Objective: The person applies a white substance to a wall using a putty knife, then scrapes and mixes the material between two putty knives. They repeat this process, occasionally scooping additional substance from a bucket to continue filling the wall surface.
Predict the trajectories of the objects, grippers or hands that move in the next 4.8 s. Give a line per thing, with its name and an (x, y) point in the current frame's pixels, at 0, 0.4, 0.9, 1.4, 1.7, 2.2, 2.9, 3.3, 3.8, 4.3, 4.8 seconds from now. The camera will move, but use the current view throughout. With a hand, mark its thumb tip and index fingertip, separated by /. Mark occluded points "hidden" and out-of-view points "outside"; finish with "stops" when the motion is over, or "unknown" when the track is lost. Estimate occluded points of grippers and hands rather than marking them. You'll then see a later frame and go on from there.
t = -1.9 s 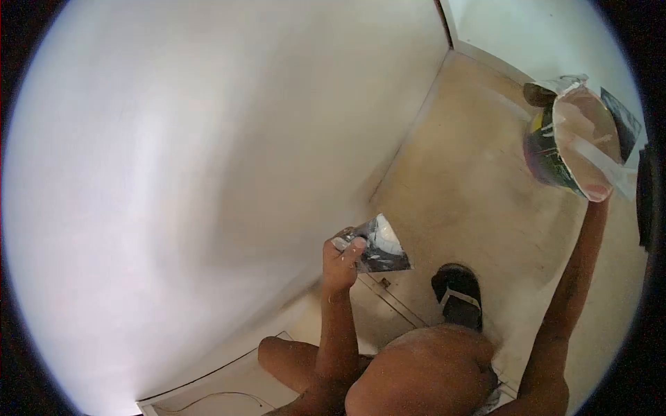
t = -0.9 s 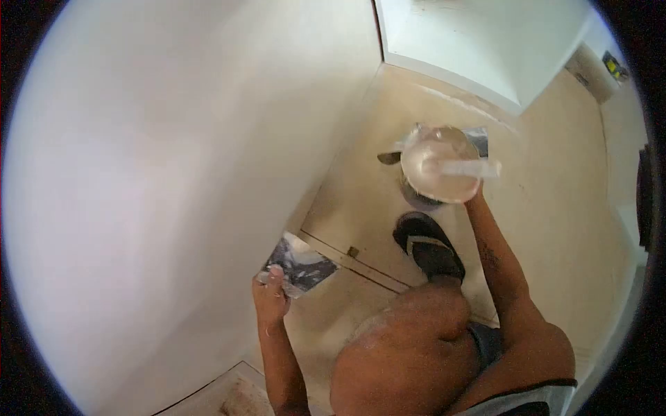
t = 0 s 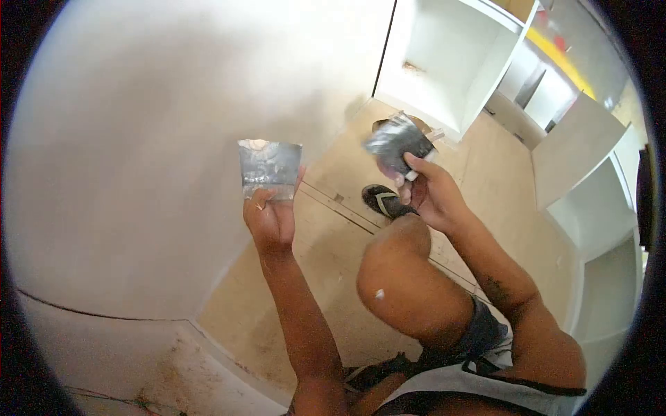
metal putty scraper blade: (270, 168) (260, 149) (274, 146) (264, 136) (264, 130) (293, 129) (317, 150) (334, 139) (332, 141) (333, 143) (333, 136)
metal putty scraper blade: (400, 145) (276, 245) (327, 125) (330, 148) (333, 141) (356, 125) (376, 73) (361, 126) (352, 107) (384, 86) (404, 89)
left hand: (273, 188)/(261, 153) (264, 178)/(251, 137) (269, 152)/(281, 136) (264, 144)/(267, 131) (281, 146)/(271, 131) (311, 147)/(303, 141) (304, 145)/(310, 138) (312, 136)/(319, 129) (310, 139)/(313, 125) (324, 151)/(317, 137) (334, 139)/(335, 131)
right hand: (414, 153)/(408, 161) (321, 264)/(349, 254) (344, 138)/(345, 153) (338, 155)/(337, 177) (339, 150)/(343, 177) (364, 132)/(364, 162) (377, 100)/(365, 105) (369, 138)/(346, 114) (368, 115)/(336, 95) (393, 111)/(381, 80) (408, 124)/(405, 89)

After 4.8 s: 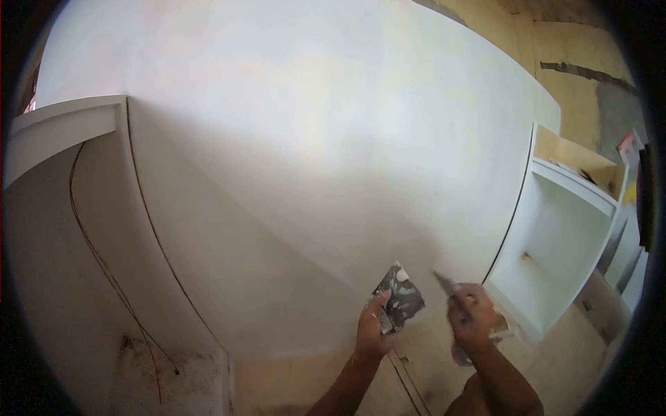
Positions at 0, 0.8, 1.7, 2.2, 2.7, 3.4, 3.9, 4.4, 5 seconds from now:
metal putty scraper blade: (396, 297) (403, 303) (392, 295) (383, 281) (411, 300) (410, 296) (398, 296) (432, 300) (468, 309)
metal putty scraper blade: (447, 285) (436, 300) (436, 309) (442, 291) (448, 295) (445, 309) (458, 303) (467, 299) (489, 295)
left hand: (395, 299)/(400, 295) (400, 310)/(395, 294) (380, 290)/(392, 288) (375, 290)/(380, 294) (416, 309)/(412, 296) (398, 298)/(409, 294) (389, 290)/(405, 282) (429, 302)/(431, 301) (465, 312)/(469, 310)
right hand: (443, 308)/(444, 285) (435, 314)/(434, 298) (425, 314)/(432, 307) (447, 295)/(444, 291) (450, 294)/(446, 293) (447, 318)/(444, 301) (456, 309)/(455, 294) (476, 311)/(469, 296) (491, 305)/(493, 299)

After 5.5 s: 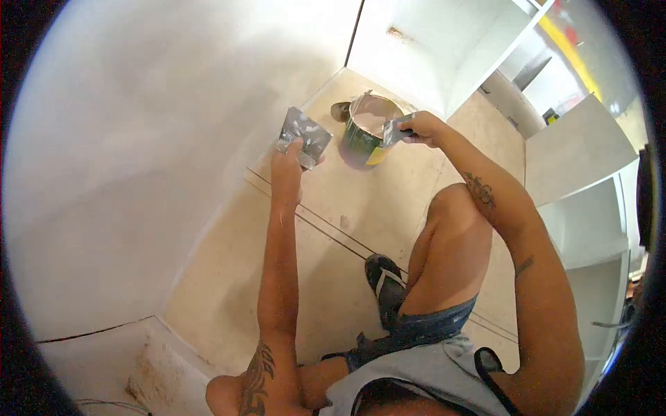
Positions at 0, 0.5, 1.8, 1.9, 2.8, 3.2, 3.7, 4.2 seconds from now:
metal putty scraper blade: (304, 137) (298, 139) (305, 216) (304, 209) (258, 275) (324, 244) (313, 245) (297, 250)
metal putty scraper blade: (398, 130) (400, 136) (363, 111) (355, 122) (478, 126) (529, 154) (454, 146) (410, 130)
can of putty with stirring stick: (368, 131) (368, 131) (374, 141) (372, 149) (442, 129) stops
left hand: (300, 139)/(304, 134) (295, 140)/(297, 133) (300, 211)/(304, 214) (300, 203)/(303, 204) (243, 280)/(244, 262) (316, 241)/(318, 236) (298, 251)/(303, 241) (279, 254)/(285, 244)
right hand: (397, 124)/(398, 127) (401, 137)/(401, 138) (373, 133)/(370, 141) (371, 141)/(369, 149) (485, 136)/(481, 133) (535, 153)/(530, 153) (462, 146)/(454, 144) (413, 128)/(411, 130)

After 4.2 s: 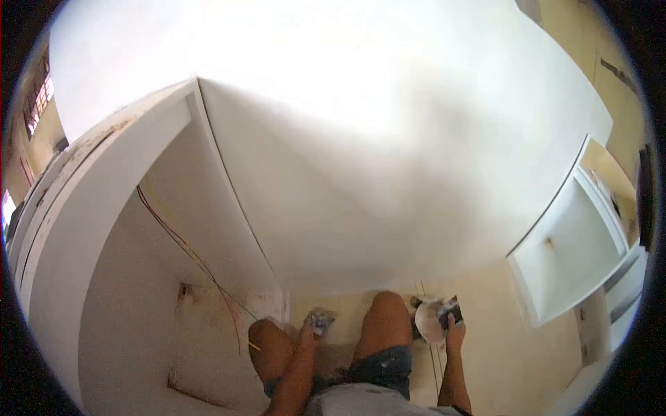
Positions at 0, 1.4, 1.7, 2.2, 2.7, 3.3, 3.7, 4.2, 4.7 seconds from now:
metal putty scraper blade: (322, 321) (330, 314) (345, 314) (420, 306) (455, 298) (466, 293) (468, 295) (472, 294) (432, 288)
metal putty scraper blade: (450, 314) (447, 322) (428, 325) (464, 323) (504, 307) (532, 313) (540, 310) (499, 290) (460, 272)
left hand: (311, 312)/(320, 312) (322, 310)/(326, 308) (336, 306)/(343, 305) (414, 295)/(416, 298) (452, 283)/(451, 289) (462, 275)/(463, 280) (469, 279)/(467, 285) (466, 271)/(476, 279) (417, 270)/(430, 271)
right hand: (451, 313)/(452, 315) (444, 325)/(443, 317) (419, 334)/(420, 332) (465, 325)/(464, 323) (503, 311)/(508, 304) (527, 318)/(539, 307) (536, 313)/(545, 302) (493, 308)/(493, 298) (462, 290)/(465, 275)

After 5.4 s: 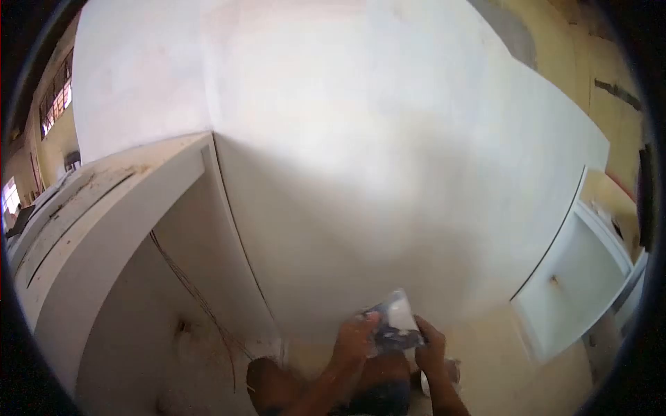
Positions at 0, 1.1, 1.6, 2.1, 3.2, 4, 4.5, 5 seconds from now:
metal putty scraper blade: (391, 324) (322, 332) (317, 334) (313, 337) (338, 330) (313, 233) (323, 306) (330, 317)
metal putty scraper blade: (419, 328) (425, 99) outside outside outside (389, 229) outside outside
left hand: (368, 315)/(378, 313) (331, 348)/(341, 332) unknown
right hand: (414, 332)/(416, 321) (424, 118)/(410, 101) unknown

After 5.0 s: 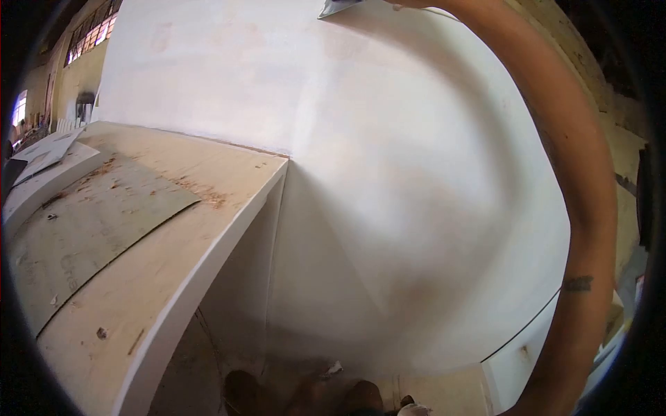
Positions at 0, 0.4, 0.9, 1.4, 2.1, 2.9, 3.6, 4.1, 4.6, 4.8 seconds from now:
metal putty scraper blade: (349, 362) (347, 366) (368, 368) (371, 370) (403, 338) (377, 354) hidden hidden hidden hidden
metal putty scraper blade: (448, 27) (449, 29) (525, 76) (552, 117) (462, 355) (474, 207) (356, 32) (503, 86) (550, 135) (557, 147)

